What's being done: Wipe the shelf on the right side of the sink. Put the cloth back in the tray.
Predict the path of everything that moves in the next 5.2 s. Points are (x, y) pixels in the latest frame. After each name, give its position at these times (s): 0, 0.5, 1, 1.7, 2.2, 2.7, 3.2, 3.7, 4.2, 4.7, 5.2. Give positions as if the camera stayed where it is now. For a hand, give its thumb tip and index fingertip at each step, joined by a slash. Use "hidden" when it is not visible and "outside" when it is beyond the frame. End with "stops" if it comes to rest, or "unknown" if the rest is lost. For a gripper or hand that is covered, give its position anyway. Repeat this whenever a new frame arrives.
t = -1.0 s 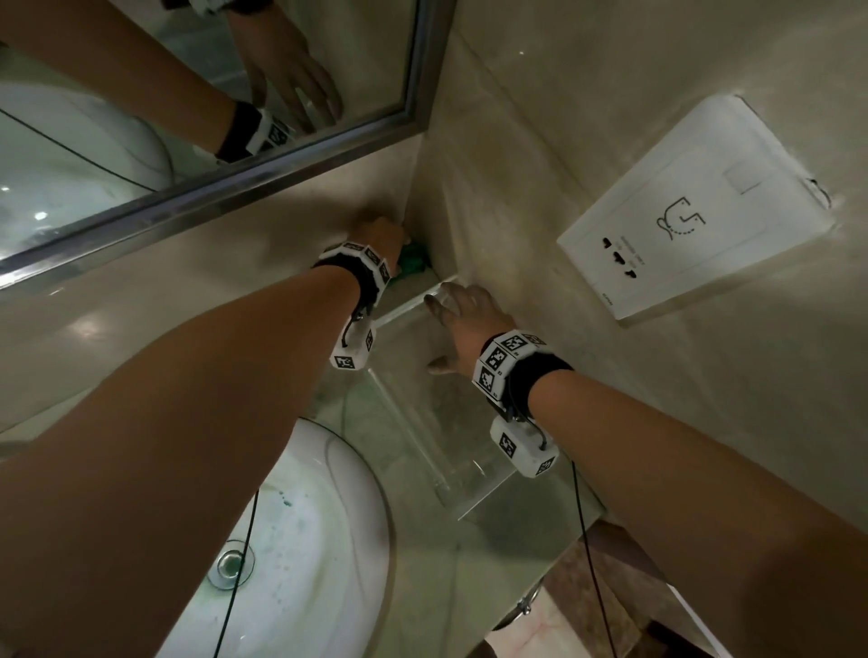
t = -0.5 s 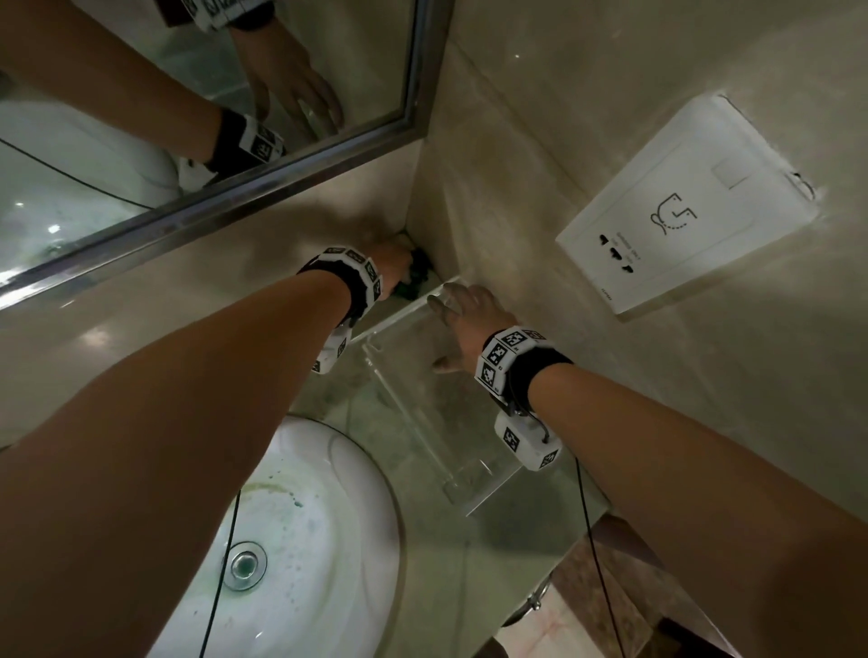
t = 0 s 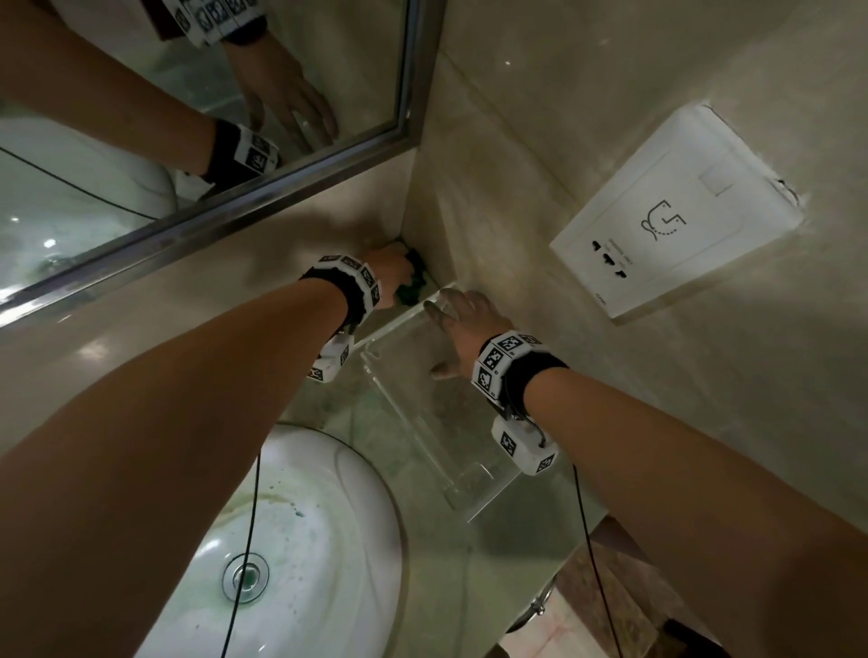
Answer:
green cloth: (411, 275) (410, 267) (403, 258) (385, 273) (381, 292) (377, 311) (396, 287) (392, 271) (330, 367) outside outside
left hand: (391, 293)/(400, 284) (389, 295)/(409, 265) (378, 294)/(401, 258) (377, 299)/(387, 268) unknown

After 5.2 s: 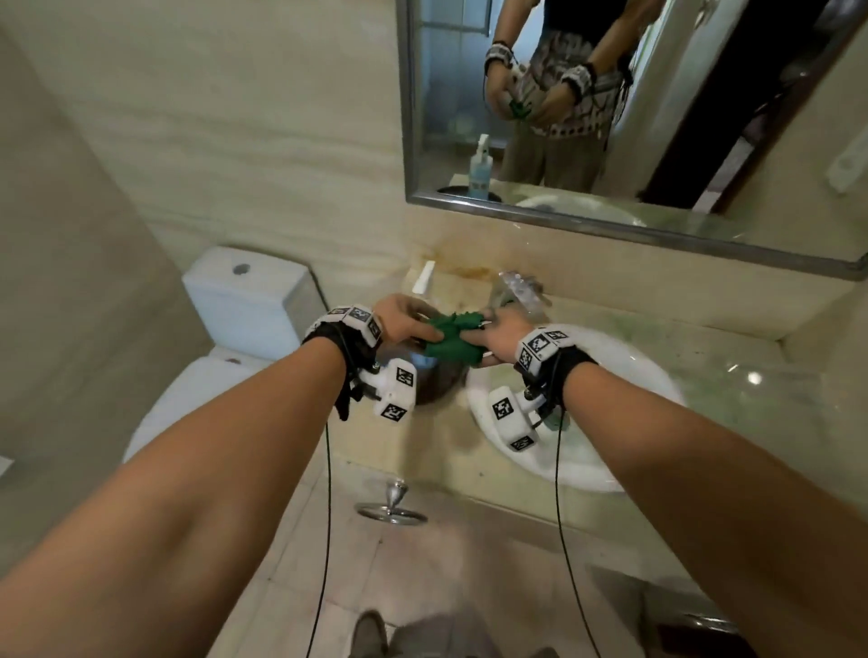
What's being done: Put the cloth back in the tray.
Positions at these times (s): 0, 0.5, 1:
green cloth: (454, 339) (365, 349) (376, 359)
left hand: (439, 341)/(440, 325) (351, 344)/(352, 335) (367, 359)/(366, 349)
right hand: (461, 335)/(464, 332) (374, 359)/(383, 347) (384, 361)/(389, 356)

